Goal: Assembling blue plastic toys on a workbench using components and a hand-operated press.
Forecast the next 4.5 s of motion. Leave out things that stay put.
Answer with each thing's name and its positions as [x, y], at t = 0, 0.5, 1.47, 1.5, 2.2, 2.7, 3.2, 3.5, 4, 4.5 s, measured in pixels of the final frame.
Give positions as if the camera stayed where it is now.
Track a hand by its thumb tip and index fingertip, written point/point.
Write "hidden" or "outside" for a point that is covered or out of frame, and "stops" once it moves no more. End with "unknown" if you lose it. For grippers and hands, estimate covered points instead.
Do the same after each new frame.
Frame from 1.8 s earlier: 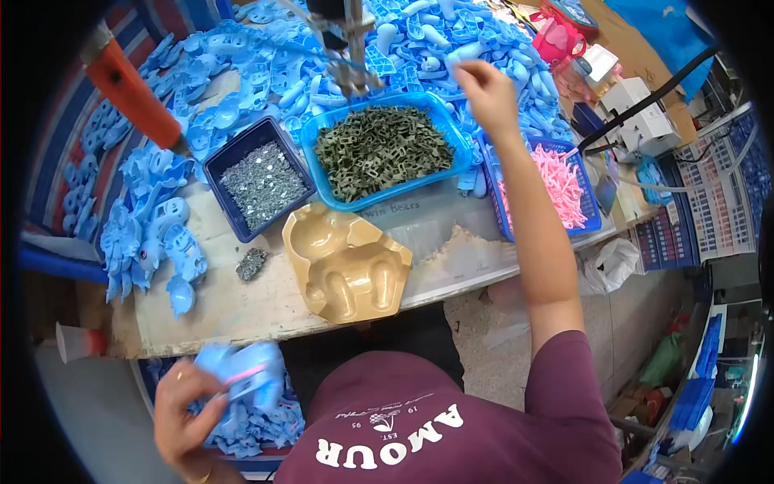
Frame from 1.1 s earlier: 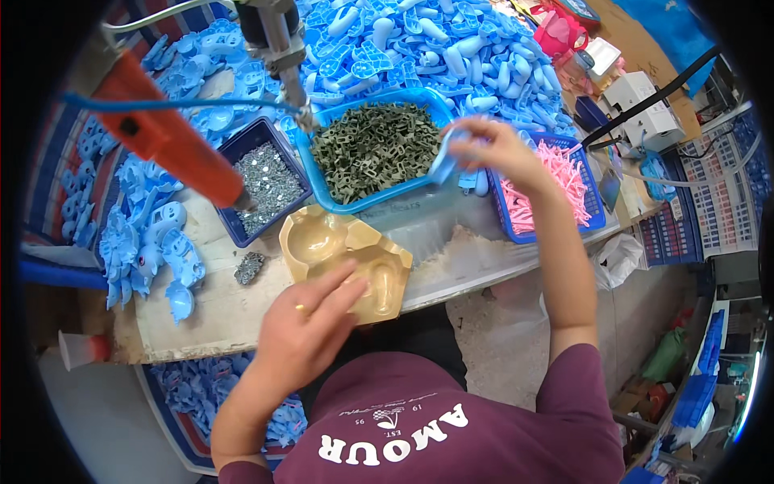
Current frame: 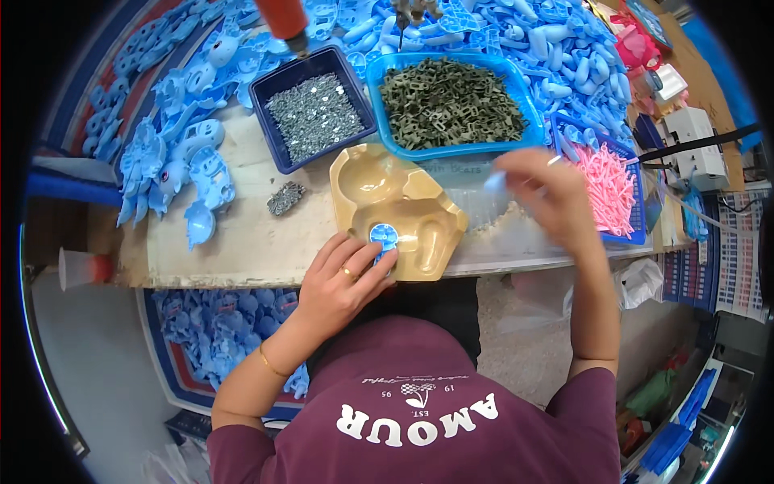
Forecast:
blue toy leg: [383, 240] [433, 234] [429, 251] [429, 261] stops
blue toy leg: [498, 181] [446, 233] [385, 260] stops
blue pony body shell: [209, 191] [209, 191] [222, 187] [233, 192] [390, 213] [402, 210] stops
small dark green plastic link: hidden hidden hidden hidden hidden hidden [476, 101] [480, 120] [416, 225] [406, 220]
pink plastic lever: hidden hidden hidden hidden hidden hidden hidden hidden [572, 175] [587, 161]
left hand: [378, 278]/[394, 255] [432, 282]/[439, 256] [219, 252]/[212, 238] [224, 256]/[216, 241] [383, 272]/[374, 203] [422, 263]/[425, 203] [419, 264]/[422, 207] [427, 241]/[425, 184] [416, 230]/[418, 216] [397, 210]/[408, 200]
right hand: [508, 183]/[497, 166] [465, 225]/[451, 214] [404, 230]/[390, 214] [400, 230]/[385, 213] [432, 261]/[416, 222] [441, 252]/[436, 201] [472, 97]/[483, 95] [478, 120]/[472, 123] [569, 180]/[573, 175] [584, 161]/[581, 158]

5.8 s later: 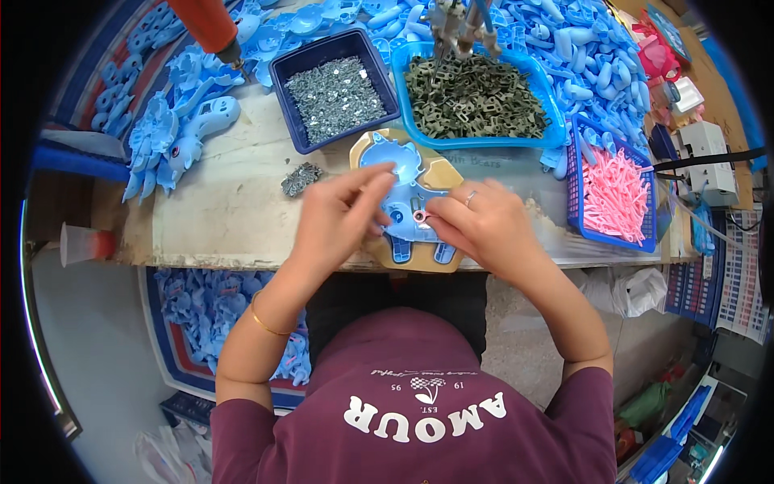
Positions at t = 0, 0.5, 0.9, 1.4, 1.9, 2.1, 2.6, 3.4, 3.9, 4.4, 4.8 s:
orange electric screwdriver: [206, 24] [206, 24] [206, 24] [206, 24] outside [284, 14] outside [461, 37] [542, 104] [529, 114] [496, 87]
blue pony body shell: [411, 200] [403, 200] [415, 201] [415, 199] [412, 203] [412, 203] [412, 203] [412, 203] [424, 204] stops
small dark green plastic link: [420, 219] [408, 219] [400, 218] [399, 216] stops
pink plastic lever: [427, 217] [402, 214] [427, 214] [424, 213] [430, 215] stops
left hand: [389, 186]/[398, 186] [389, 234]/[393, 211] [392, 254]/[402, 222] [392, 253]/[402, 220] [348, 182]/[353, 169] [325, 131]/[327, 122] [350, 108]/[349, 101] [425, 190]/[413, 176] [432, 241]/[429, 214] stops
right hand: [432, 224]/[434, 212] [413, 222]/[418, 213] [444, 222]/[447, 212] [446, 219]/[454, 214] [238, 1]/outside outside [277, 7]/outside [368, 79]/[364, 59] [461, 151]/[454, 116] [458, 149]/[463, 128] [423, 158]/[426, 111]

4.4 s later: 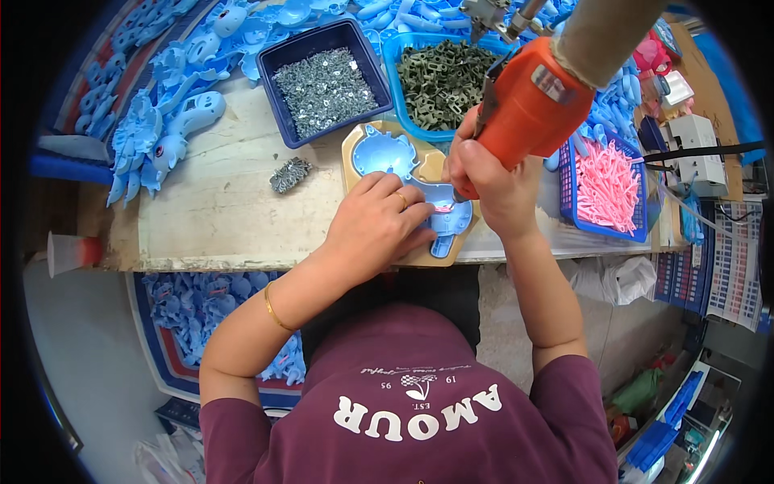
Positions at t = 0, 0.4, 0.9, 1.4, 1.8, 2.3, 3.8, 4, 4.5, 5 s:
orange electric screwdriver: [528, 106] [496, 79] [190, 47] stops
black pneumatic screwdriver with blue hose: [502, 17] [502, 17] outside [518, 77] [505, 84] outside [587, 20] stops
blue toy leg: [441, 247] [441, 247] [441, 247] [441, 247] [441, 247] [404, 301] hidden hidden hidden hidden
blue toy leg: [397, 246] [397, 246] [397, 246] [397, 246] [397, 246] [335, 304] hidden hidden hidden hidden
blue pony body shell: [423, 198] [422, 194] [412, 195] [417, 202] [416, 202] [367, 239] hidden hidden hidden hidden
small dark green plastic link: [392, 206] [392, 206] [392, 206] [374, 219] [357, 231] [333, 249] hidden hidden hidden hidden
pink plastic lever: [440, 208] [440, 208] [440, 208] [440, 208] [440, 208] [380, 251] hidden hidden hidden hidden
blue toy leg: hidden hidden hidden hidden hidden hidden [471, 217] [456, 218] [389, 217] [393, 214]
blue toy leg: hidden hidden hidden hidden hidden hidden [567, 94] [554, 93] [533, 99] [442, 228]
left hand: [427, 233]/[423, 213] [425, 235]/[426, 212] [383, 241]/[390, 222] [394, 242]/[402, 224] [392, 241]/[400, 223] [320, 283]/[320, 270] [459, 249]/[479, 222] [447, 253]/[465, 226] [394, 258]/[407, 234] [400, 263]/[408, 235]
right hand: [457, 141]/[462, 120] [425, 150]/[426, 102] unknown

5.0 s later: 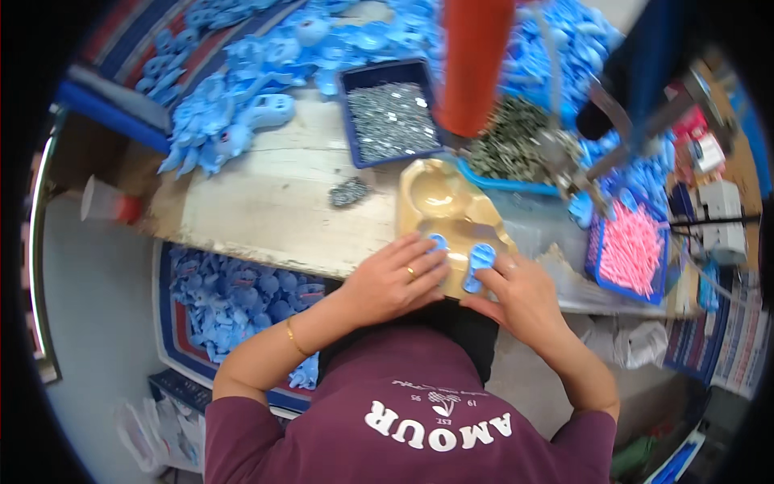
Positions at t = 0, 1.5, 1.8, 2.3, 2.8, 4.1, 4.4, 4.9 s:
blue toy leg: [437, 246] [437, 274] stops
blue toy leg: [479, 266] hidden [475, 283] stops
small dark green plastic link: hidden hidden hidden hidden [511, 151] [465, 212] [457, 223] [458, 230]
pink plastic lever: hidden hidden hidden hidden hidden hidden [638, 276] [603, 231]
left hand: [434, 292]/[448, 267] [428, 270]/[441, 218] [446, 278]/[464, 232] [463, 273]/[478, 229] unknown
right hand: [474, 294]/[484, 281] [465, 284]/[457, 245] [490, 281]/[498, 230] [486, 277]/[493, 233] [509, 158]/[510, 145] [598, 245]/[599, 236] [638, 276]/[640, 269] [596, 236]/[597, 226]

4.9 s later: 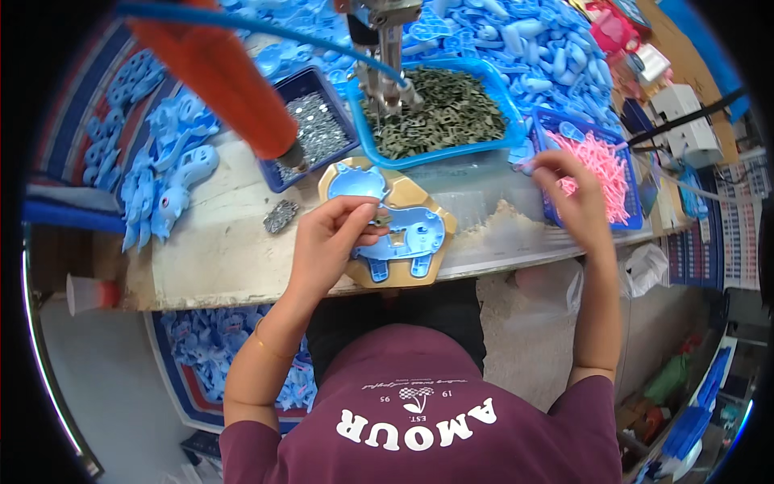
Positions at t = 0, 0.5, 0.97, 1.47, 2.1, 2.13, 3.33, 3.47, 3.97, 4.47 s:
orange electric screwdriver: [224, 79] [224, 79] [224, 79] [224, 79] [224, 79] [224, 79] [321, 38] [336, 34] [384, 39] [422, 68]
small dark green plastic link: [380, 220] [384, 229] [383, 238] hidden hidden hidden [371, 233] stops
pink plastic lever: [544, 169] [397, 225] [390, 236] [393, 234] [395, 231] stops
small silver screw: hidden hidden hidden hidden hidden hidden hidden [317, 133] [366, 184] [383, 224]
left hand: [367, 207]/[375, 202] [379, 214]/[384, 213] [349, 205]/[356, 196] [368, 263]/[368, 239] [373, 270]/[370, 241] [373, 270]/[369, 241] [319, 144]/[307, 138] [312, 145]/[300, 143] [369, 192]/[354, 185] [403, 237]/[386, 225]
right hand: [538, 177]/[536, 167] [406, 230]/[405, 215] [398, 239]/[395, 229] [388, 240]/[390, 231] [422, 232]/[428, 228] [422, 233]/[428, 230] [246, 91]/[262, 46] [260, 91]/[272, 47] [273, 123]/[280, 84] [326, 178]/[317, 128]

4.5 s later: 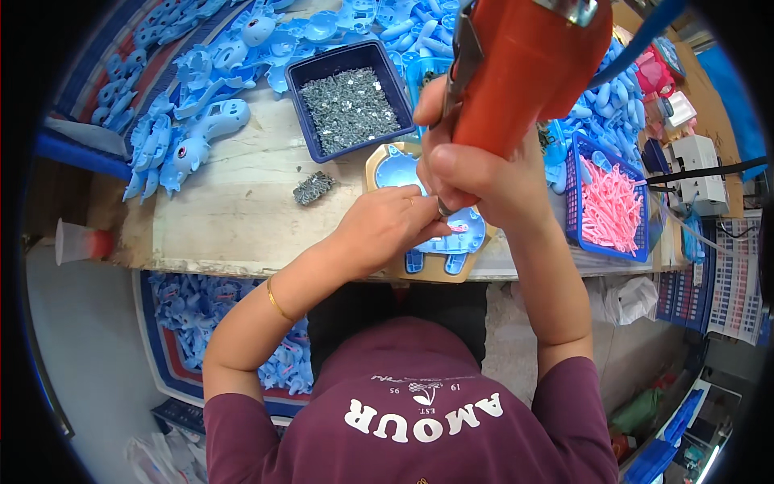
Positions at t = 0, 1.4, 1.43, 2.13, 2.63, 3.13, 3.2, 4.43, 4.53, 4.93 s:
orange electric screwdriver: [520, 79] [501, 83] [485, 79] hidden hidden [366, 60] stops
black pneumatic screwdriver with blue hose: hidden hidden hidden [528, 78] [514, 113] [516, 98] [526, 79] outside stops
blue toy leg: hidden hidden hidden hidden hidden hidden hidden [494, 171] [454, 224] [418, 240]
left hand: [445, 232]/[430, 217] [437, 251]/[436, 216] [432, 251]/[431, 215] [406, 252]/[403, 213] [413, 254]/[402, 210] [411, 257]/[405, 209] [411, 257]/[405, 215] [393, 264]/[406, 203] [436, 254]/[447, 191] [412, 259]/[428, 232]
right hand: [425, 160]/[415, 105] [447, 173]/[454, 107] [457, 167]/[461, 93] outside [473, 47]/outside outside outside [516, 180]/[497, 150] [483, 234]/[462, 198] [600, 162]/[602, 145]

